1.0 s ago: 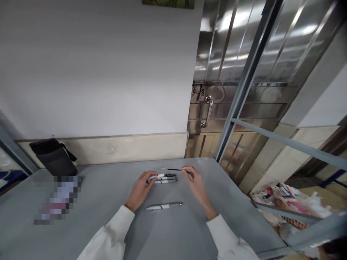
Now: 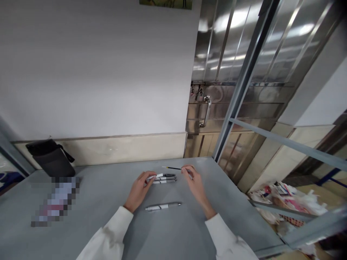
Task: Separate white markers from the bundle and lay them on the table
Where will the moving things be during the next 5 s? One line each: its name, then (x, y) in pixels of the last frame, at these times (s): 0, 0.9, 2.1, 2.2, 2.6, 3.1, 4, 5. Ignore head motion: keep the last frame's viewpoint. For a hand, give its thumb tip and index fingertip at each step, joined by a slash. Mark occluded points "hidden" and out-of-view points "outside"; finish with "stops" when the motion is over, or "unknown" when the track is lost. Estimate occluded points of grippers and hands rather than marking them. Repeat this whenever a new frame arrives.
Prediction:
white pen with grey grip: (155, 177) (154, 177) (154, 176) (156, 178) (157, 180) (157, 180) (157, 179) (161, 181)
thin black ink refill: (173, 168) (174, 171) (171, 173) (171, 175) (171, 179) (172, 178) hidden hidden
right hand: (184, 169)/(182, 172) (186, 169)/(184, 175) (181, 173)/(178, 172) (179, 173)/(176, 174) (176, 175)/(174, 179) (180, 172)/(175, 176) (182, 173)/(180, 173) (172, 181)/(171, 179)

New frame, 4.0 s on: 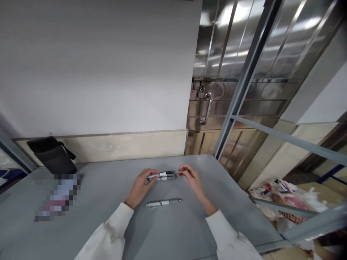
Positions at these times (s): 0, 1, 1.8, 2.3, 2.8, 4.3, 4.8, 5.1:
white pen with grey grip: (157, 176) (162, 178) stops
right hand: (182, 170)/(180, 170) (173, 178)/(172, 176) stops

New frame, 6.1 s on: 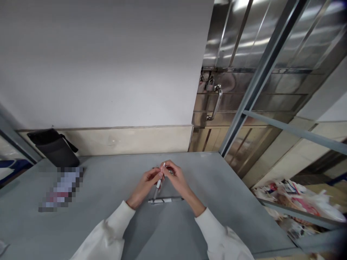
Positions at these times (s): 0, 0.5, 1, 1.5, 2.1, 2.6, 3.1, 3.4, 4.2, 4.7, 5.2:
white pen with grey grip: (159, 181) (182, 168) (185, 169) (185, 167) (185, 167) (186, 167) (186, 167) (183, 166) (164, 173) (165, 192) (166, 203)
left hand: (164, 173)/(165, 177) (157, 168)/(162, 171) (157, 168)/(161, 172) (159, 172)/(163, 176) (159, 172)/(162, 177) (160, 173)/(162, 177) (160, 173)/(163, 175) (160, 173)/(162, 167) (156, 170)/(157, 170) (154, 192)/(156, 191) (152, 210)/(154, 206)
right hand: (162, 168)/(162, 170) (190, 152)/(186, 158) (194, 155)/(192, 160) (194, 155)/(193, 157) (194, 155)/(194, 158) (195, 155)/(193, 157) (195, 154)/(193, 157) (186, 159)/(186, 158) (180, 171)/(177, 173) (179, 192)/(177, 192) (182, 207)/(180, 203)

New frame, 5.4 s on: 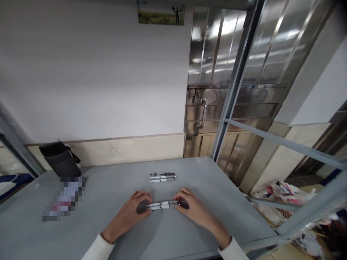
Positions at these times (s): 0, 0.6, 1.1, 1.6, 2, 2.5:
left hand: (151, 210)/(152, 207) (150, 191)/(153, 188) (159, 183)/(161, 179) (160, 185)/(160, 184) (160, 181)/(163, 179) (156, 178)/(158, 184)
right hand: (178, 206)/(174, 202) (177, 189)/(175, 189) (178, 173)/(175, 175) (176, 175)/(173, 176) (172, 179)/(170, 179) (171, 178)/(170, 184)

